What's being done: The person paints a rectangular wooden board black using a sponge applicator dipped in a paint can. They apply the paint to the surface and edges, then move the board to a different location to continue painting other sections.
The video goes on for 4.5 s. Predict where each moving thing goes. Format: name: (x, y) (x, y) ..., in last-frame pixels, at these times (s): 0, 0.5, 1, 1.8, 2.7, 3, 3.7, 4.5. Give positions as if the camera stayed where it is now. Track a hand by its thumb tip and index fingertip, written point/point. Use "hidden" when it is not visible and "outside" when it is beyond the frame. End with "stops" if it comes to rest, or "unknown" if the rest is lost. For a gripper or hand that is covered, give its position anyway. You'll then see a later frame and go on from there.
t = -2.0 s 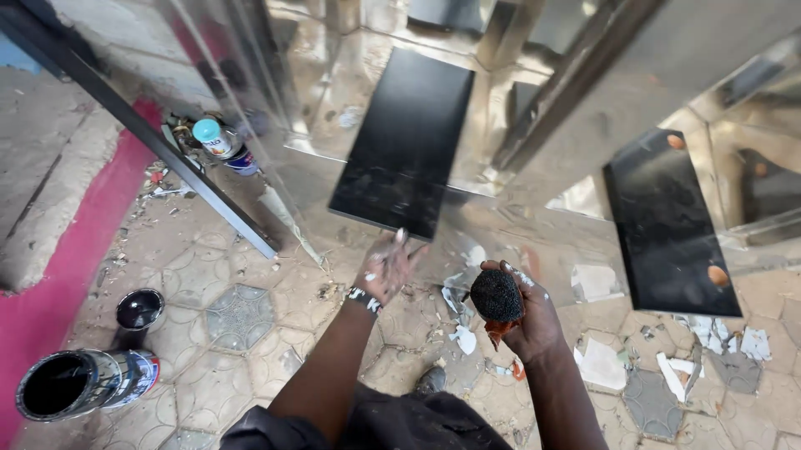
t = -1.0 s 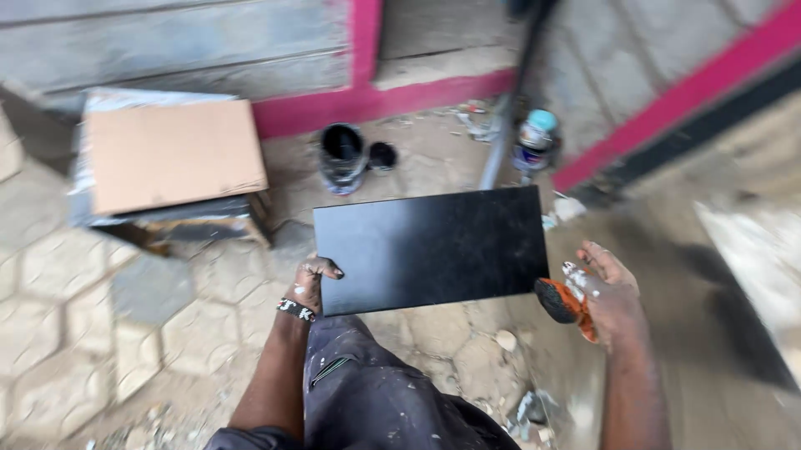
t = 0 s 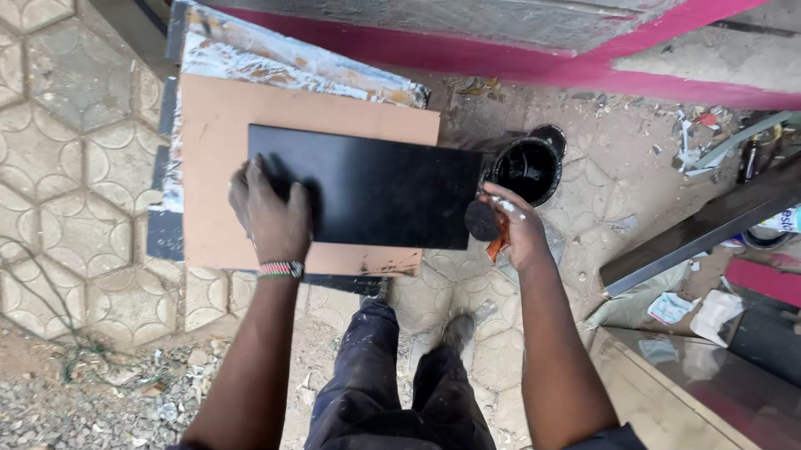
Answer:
narrow black wooden board: (363, 189) (418, 179) (418, 179) (418, 179) (418, 179) (418, 179) (418, 179) (405, 183)
orange sponge applicator with black tip: (486, 225) (523, 191) (512, 175) (509, 186) (514, 173) (509, 186) (507, 195) (479, 175)
left hand: (300, 187)/(271, 158) (528, 259)/(528, 259) (499, 216)/(490, 213) (491, 212)/(486, 197) (490, 211)/(488, 195) (490, 210)/(487, 194) (481, 169)/(478, 161) (467, 139)/(451, 145)
right hand: (492, 200)/(491, 187) (531, 192)/(527, 179) (512, 171)/(511, 168) (512, 179)/(509, 180) (520, 170)/(516, 174) (514, 177)/(511, 176) (522, 189)/(510, 176) (488, 181)/(488, 180)

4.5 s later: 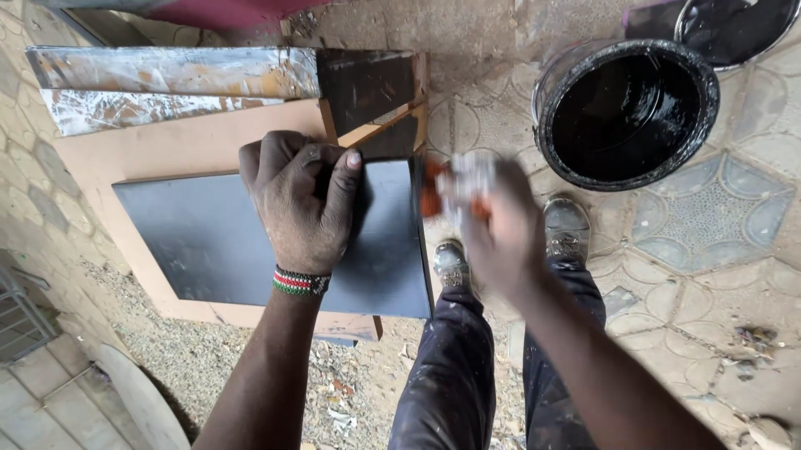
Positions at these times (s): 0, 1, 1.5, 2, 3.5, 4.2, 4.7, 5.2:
narrow black wooden board: (282, 244) (287, 240) (272, 248) (265, 242) (278, 240) (270, 249) (261, 252) (289, 187)
orange sponge applicator with black tip: (438, 190) (448, 91) (467, 286) (426, 300) (461, 336) (485, 325) (536, 301) (541, 338)
left hand: (353, 155)/(350, 161) (370, 156)/(350, 156) (368, 156)/(345, 166) (340, 150)/(337, 165) (373, 158)/(346, 163) (378, 168)/(346, 158) (346, 162)/(333, 165) (173, 235)/(156, 223)
right hand: (460, 195)/(456, 198) (460, 103)/(470, 87) (489, 291)/(490, 275) (430, 300)/(442, 299) (468, 321)/(478, 315) (473, 285)/(462, 291) (554, 277)/(534, 254) (567, 309)/(527, 276)

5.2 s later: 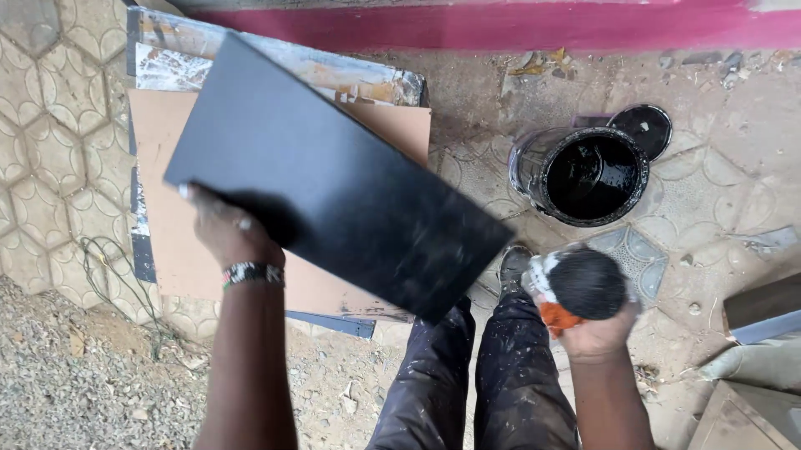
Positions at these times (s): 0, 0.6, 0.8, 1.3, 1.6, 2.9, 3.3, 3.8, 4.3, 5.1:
narrow black wooden board: (328, 179) (348, 193) (349, 197) (362, 190) (372, 184) (392, 184) (403, 186) stops
orange sponge applicator with black tip: (581, 290) (487, 253) (481, 249) (508, 248) (517, 264) (513, 119) (485, 274) (486, 214) (506, 253) (507, 316)
left hand: (222, 195)/(199, 182) (279, 247)/(308, 275) (375, 196)/(366, 230) (502, 119)/(461, 144) (495, 119)/(452, 147) (478, 114)/(437, 153) (478, 113)/(439, 154) (477, 115)/(439, 159) (481, 117)/(441, 147) (484, 115)/(441, 150)
right hand: (603, 267)/(573, 245) (512, 243)/(505, 228) (506, 240)/(504, 224) (532, 241)/(524, 225) (524, 271)/(528, 249) (533, 132)/(528, 120) (487, 235)/(473, 245) (497, 190)/(483, 194) (520, 246)/(514, 258) (507, 304)/(517, 309)

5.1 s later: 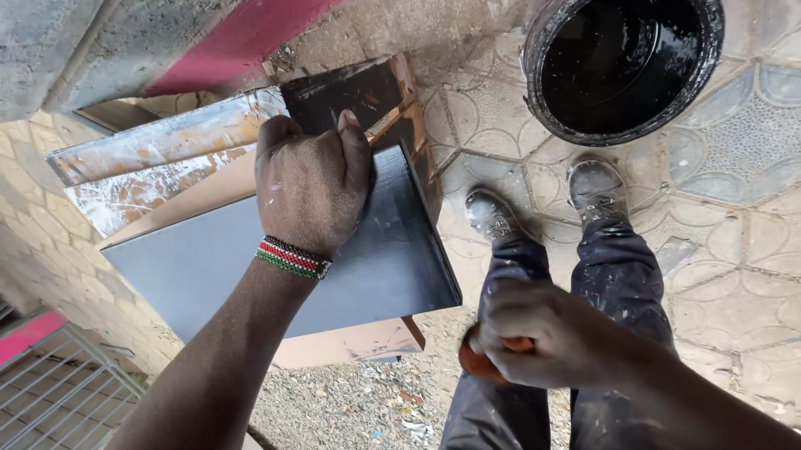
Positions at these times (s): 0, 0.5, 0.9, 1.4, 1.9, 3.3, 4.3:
orange sponge applicator with black tip: (483, 352) (456, 165) (486, 221) (473, 342) (434, 159) outside outside
left hand: (351, 118)/(340, 172) (345, 107)/(338, 169) (351, 114)/(345, 173) (349, 117)/(339, 170) (338, 107)/(334, 172) unknown
right hand: (482, 335)/(495, 340) (426, 127)/(434, 158) (493, 214)/(482, 212) (475, 333)/(481, 331) (429, 131)/(418, 140) unknown

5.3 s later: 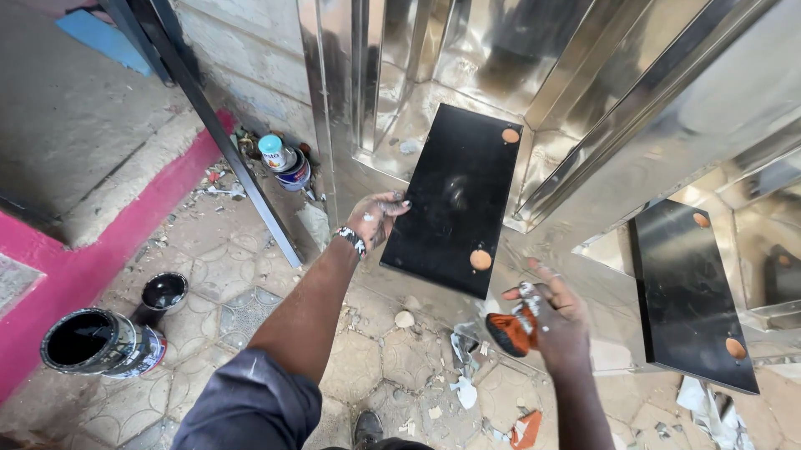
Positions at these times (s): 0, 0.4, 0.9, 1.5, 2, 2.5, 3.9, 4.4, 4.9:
orange sponge applicator with black tip: (512, 330) (513, 292) (495, 275) (384, 320) outside outside outside outside outside
left hand: (411, 209)/(402, 197) (413, 197)/(408, 189) (406, 187)/(401, 186) (274, 389)/(275, 394) outside outside outside outside outside
right hand: (528, 293)/(530, 260) (525, 262)/(511, 254) (493, 260)/(482, 253) (390, 302)/(385, 313) outside outside outside outside outside

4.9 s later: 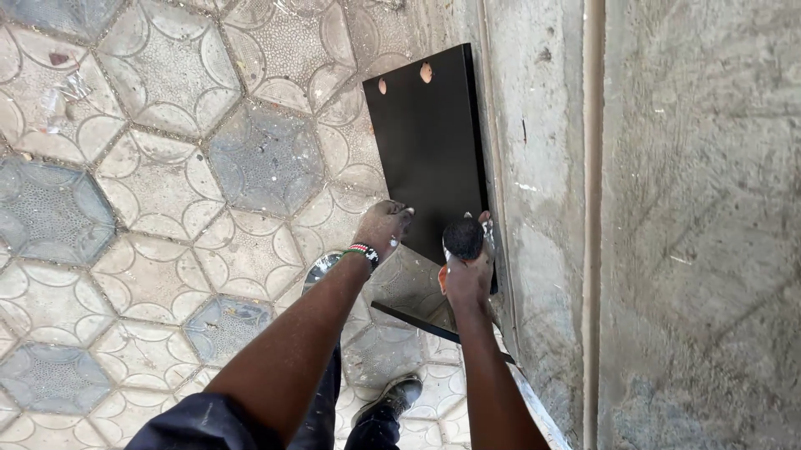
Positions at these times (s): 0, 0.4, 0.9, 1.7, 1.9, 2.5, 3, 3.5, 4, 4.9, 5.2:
orange sponge applicator with black tip: (461, 246) (454, 280) (449, 266) outside outside outside outside outside outside outside outside
wide black wooden board: (431, 160) (405, 164) (392, 161) (303, 309) outside outside outside outside outside outside outside
left hand: (417, 213)/(411, 215) (454, 192)/(428, 203) (420, 197)/(413, 200) (295, 365)/(289, 364) outside outside outside outside outside outside outside
right hand: (452, 269)/(451, 262) (434, 268)/(434, 262) (435, 267)/(446, 263) outside outside outside outside outside outside outside outside

